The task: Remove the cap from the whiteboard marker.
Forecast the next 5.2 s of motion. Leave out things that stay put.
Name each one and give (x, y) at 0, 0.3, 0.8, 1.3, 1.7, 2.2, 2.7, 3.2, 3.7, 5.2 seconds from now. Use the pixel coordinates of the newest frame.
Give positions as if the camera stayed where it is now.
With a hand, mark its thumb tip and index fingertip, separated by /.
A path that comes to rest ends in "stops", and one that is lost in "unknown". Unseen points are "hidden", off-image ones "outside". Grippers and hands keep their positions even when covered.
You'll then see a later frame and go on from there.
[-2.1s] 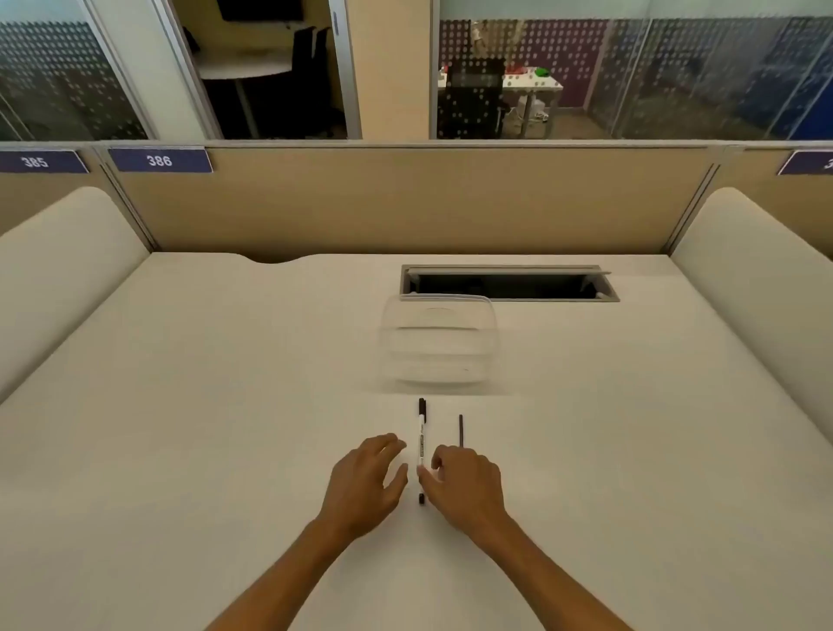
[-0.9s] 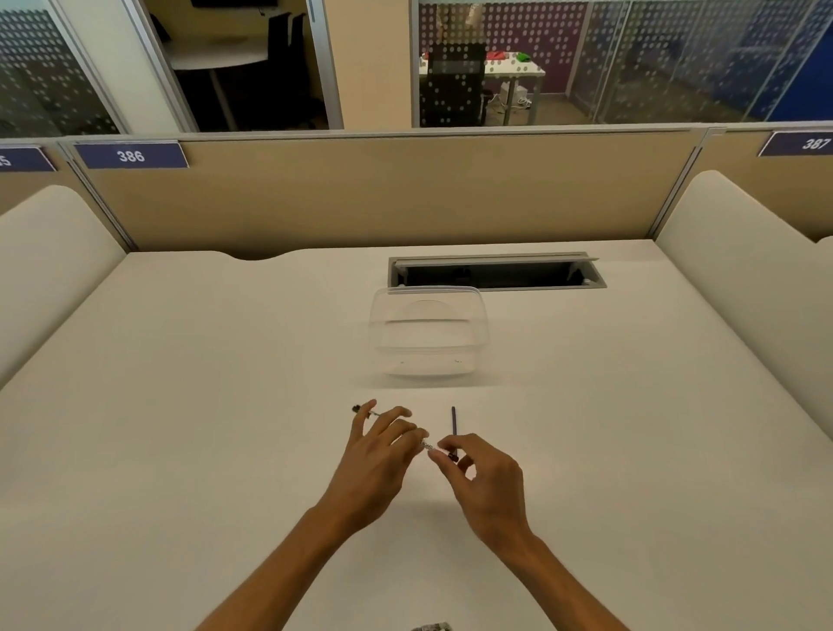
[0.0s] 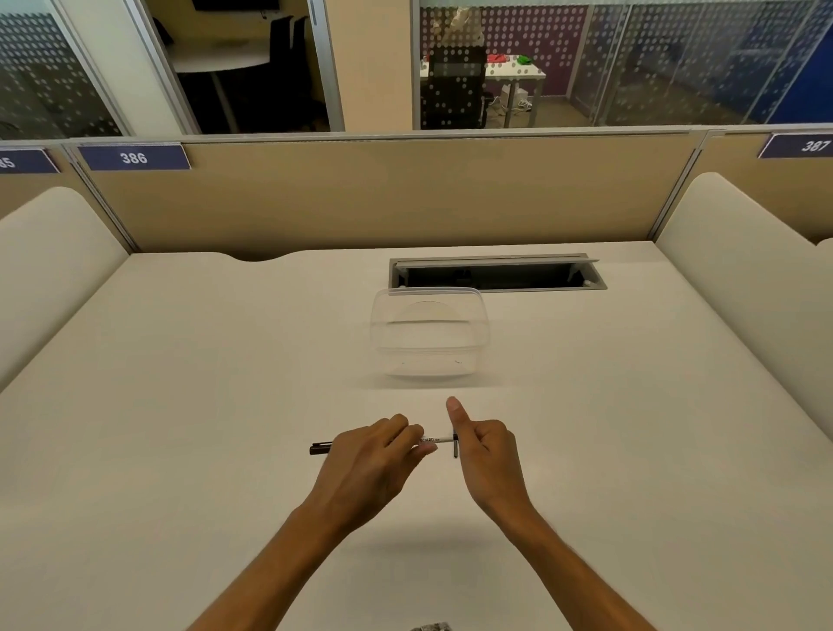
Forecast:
white marker with black cap: (393, 444) (395, 444) (401, 432) (398, 400) (401, 416) (391, 373) (394, 392) (385, 361) (393, 375) (382, 338)
left hand: (430, 447)/(416, 443) (435, 449)/(427, 437) (443, 421)/(437, 453) (438, 413)/(424, 403) (440, 400)/(429, 433) (425, 391)/(414, 378) (435, 380)/(410, 421) (430, 377)/(411, 370) (437, 367)/(424, 392) (434, 349)/(412, 346)
right hand: (452, 404)/(461, 461) (452, 401)/(462, 457) (461, 378)/(471, 439) (463, 361)/(464, 403) (471, 363)/(471, 422) (462, 334)/(454, 386) (462, 340)/(463, 388) (454, 323)/(455, 375) (460, 322)/(466, 373) (462, 294)/(471, 361)

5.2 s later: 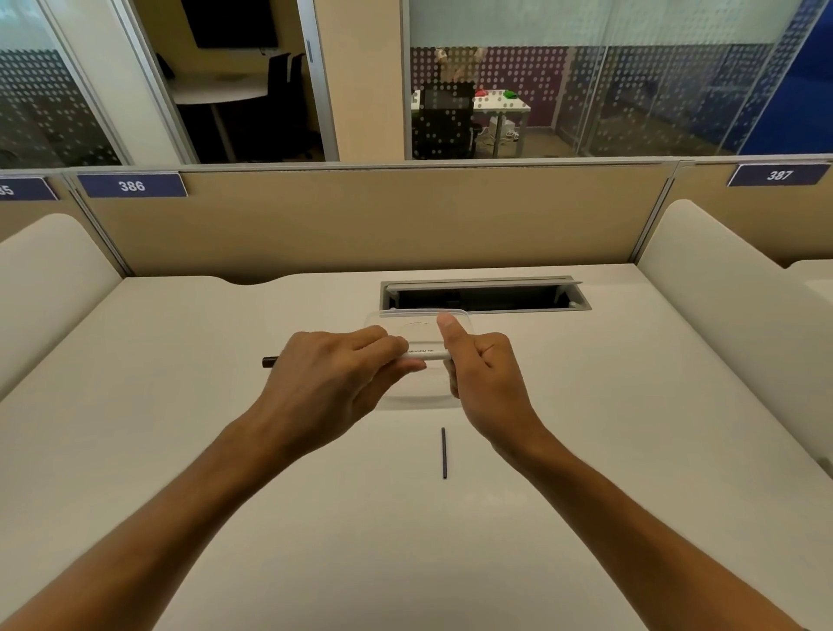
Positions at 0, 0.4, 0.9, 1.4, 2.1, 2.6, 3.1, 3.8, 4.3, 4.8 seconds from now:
white marker with black cap: (368, 358) (375, 389) (368, 363) (376, 396) (374, 385) (369, 374) (374, 380) (364, 368) (376, 402) (361, 374)
left hand: (417, 368)/(397, 366) (426, 373)/(398, 410) (419, 372)/(390, 376) (420, 381)/(393, 419) (422, 374)/(397, 401) (415, 380)/(391, 388) (424, 368)/(395, 398) (405, 384)/(375, 384) (419, 385)/(389, 432) (403, 391)/(394, 370)
right hand: (444, 316)/(454, 380) (443, 334)/(454, 398) (441, 318)/(450, 380) (440, 341)/(450, 394) (438, 330)/(456, 392) (438, 323)/(450, 384) (440, 320)/(454, 386) (433, 325)/(438, 382) (438, 341)/(447, 394) (428, 335)/(440, 390)

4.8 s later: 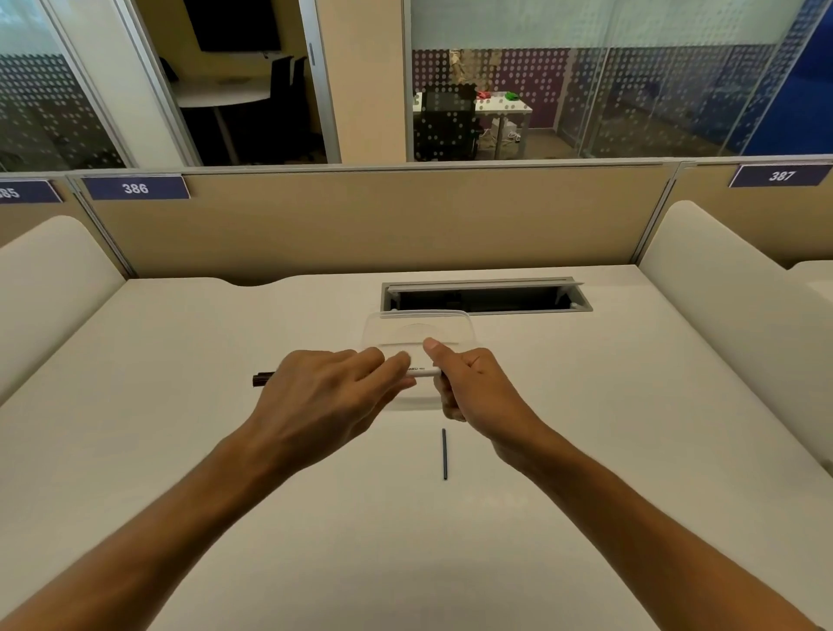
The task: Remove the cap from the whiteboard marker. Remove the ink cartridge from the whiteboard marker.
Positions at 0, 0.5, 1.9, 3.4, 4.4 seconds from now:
white marker with black cap: (361, 375) (371, 389) (341, 406) (351, 419) (351, 401)
left hand: (402, 391)/(393, 371) (414, 372)/(404, 402) (413, 405)/(416, 410) (425, 409)/(421, 443) (438, 394)/(419, 423)
right hand: (428, 336)/(439, 391) (439, 333)/(446, 385) (423, 382)/(425, 423) (435, 400)/(425, 417) (445, 382)/(443, 415)

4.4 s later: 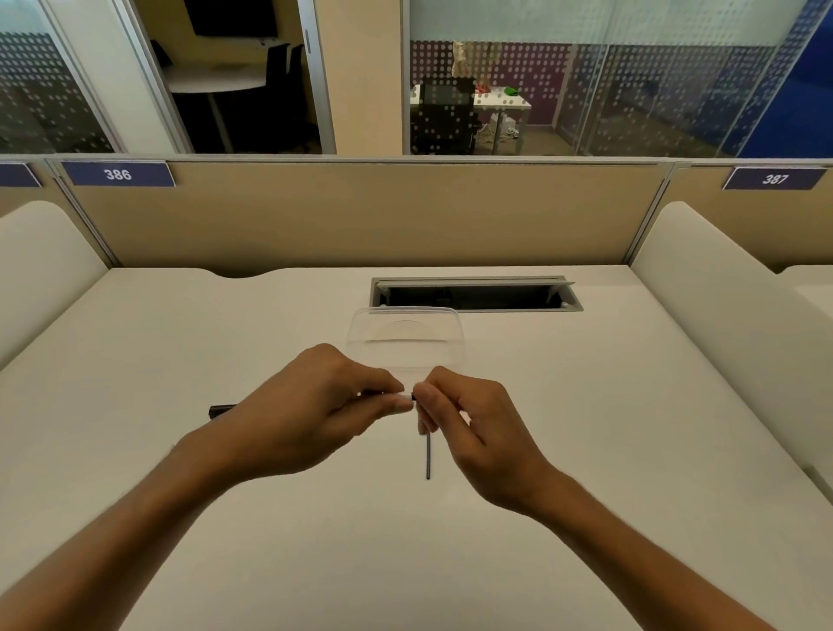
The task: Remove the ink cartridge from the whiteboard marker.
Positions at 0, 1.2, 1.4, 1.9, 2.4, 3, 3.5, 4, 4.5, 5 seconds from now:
white marker with black cap: (323, 402) (332, 400) (330, 384) (323, 402) (318, 390) (317, 391) (316, 396) (315, 394) stops
left hand: (413, 397)/(393, 426) (413, 394)/(407, 415) (408, 394)/(402, 397) (399, 388)/(395, 417) (396, 393)/(397, 393) (397, 390)/(397, 398) (395, 382)/(389, 413) (398, 387)/(403, 395) (396, 379)/(400, 406) (397, 392)/(407, 388)
right hand: (423, 383)/(420, 417) (418, 386)/(414, 398) (419, 370)/(417, 408) (406, 395)/(405, 394) (415, 366)/(404, 412) (411, 375)/(404, 406) (400, 381)/(394, 395) (403, 365)/(400, 409) (401, 381)/(400, 383) (406, 373)/(410, 420)

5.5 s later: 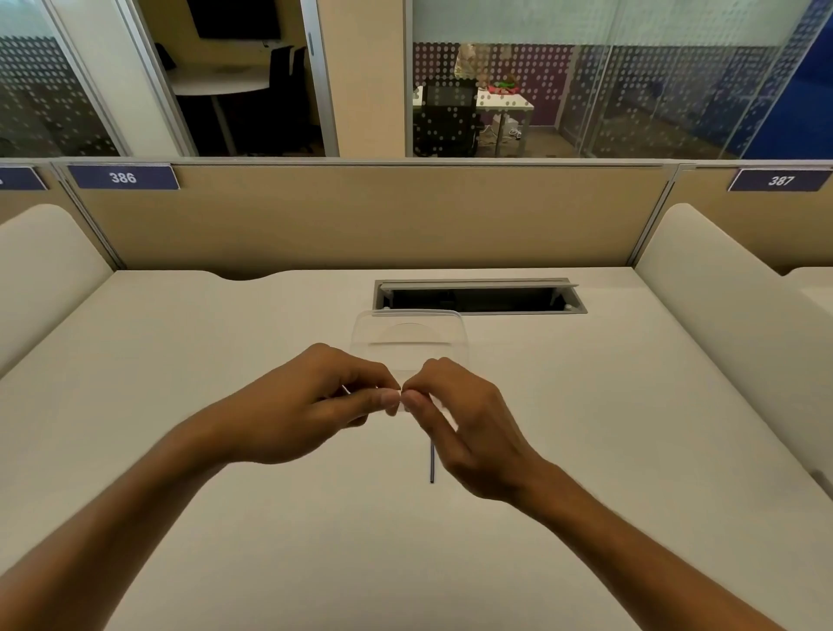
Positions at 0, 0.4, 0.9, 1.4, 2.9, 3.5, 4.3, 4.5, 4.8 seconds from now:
white marker with black cap: (320, 403) (315, 397) (312, 399) (319, 394) (321, 404) (323, 386) (330, 415) (329, 402) (325, 398)
left hand: (400, 391)/(399, 420) (404, 392)/(404, 407) (398, 395)/(393, 418) (407, 387)/(400, 404) (403, 395)/(397, 423) (405, 401)/(396, 395) (417, 410)/(406, 439) (417, 407)/(414, 411) (408, 411)/(409, 398)
right hand: (407, 389)/(401, 407) (410, 374)/(417, 423) (405, 385)/(405, 415) (414, 367)/(416, 410) (409, 389)/(405, 400) (423, 368)/(427, 425) (419, 405)/(420, 411) (425, 386)/(422, 422) (421, 385)/(421, 430)

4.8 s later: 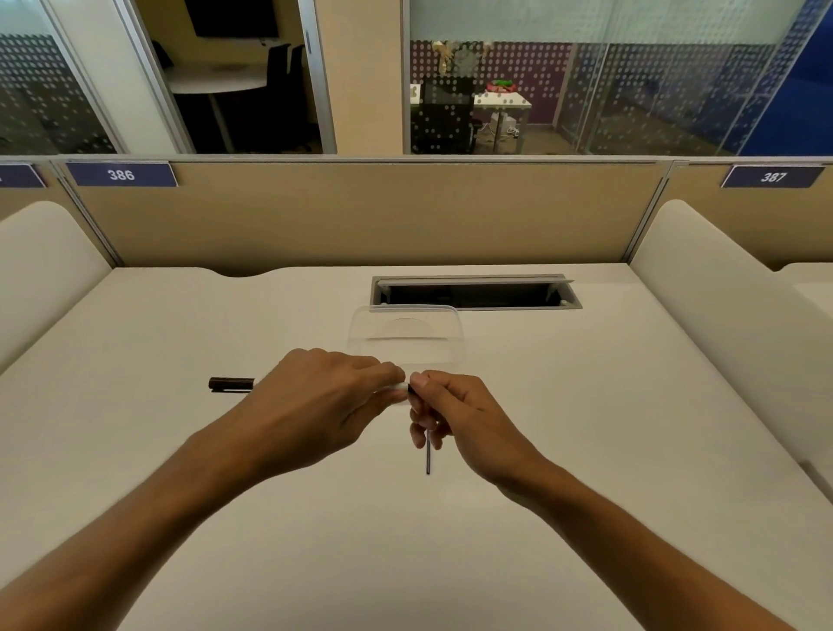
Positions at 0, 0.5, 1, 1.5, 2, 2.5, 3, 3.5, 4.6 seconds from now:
white marker with black cap: (320, 386) (321, 404) (320, 401) (324, 408) (334, 414) (321, 403) (316, 402) stops
left hand: (400, 398)/(403, 387) (400, 402)/(391, 432) (410, 402)/(417, 401) (419, 406)/(421, 409) (417, 413)/(431, 441) (406, 401)/(408, 414) (402, 404)/(404, 405) (399, 398)/(401, 399) (396, 401)/(396, 400)
right hand: (415, 374)/(414, 418) (406, 395)/(410, 400) (413, 376)/(413, 434) (412, 358)/(414, 432) (423, 367)/(413, 433) (431, 370)/(423, 420) (417, 385)/(410, 412) (417, 379)/(410, 378) (417, 380)/(405, 403)

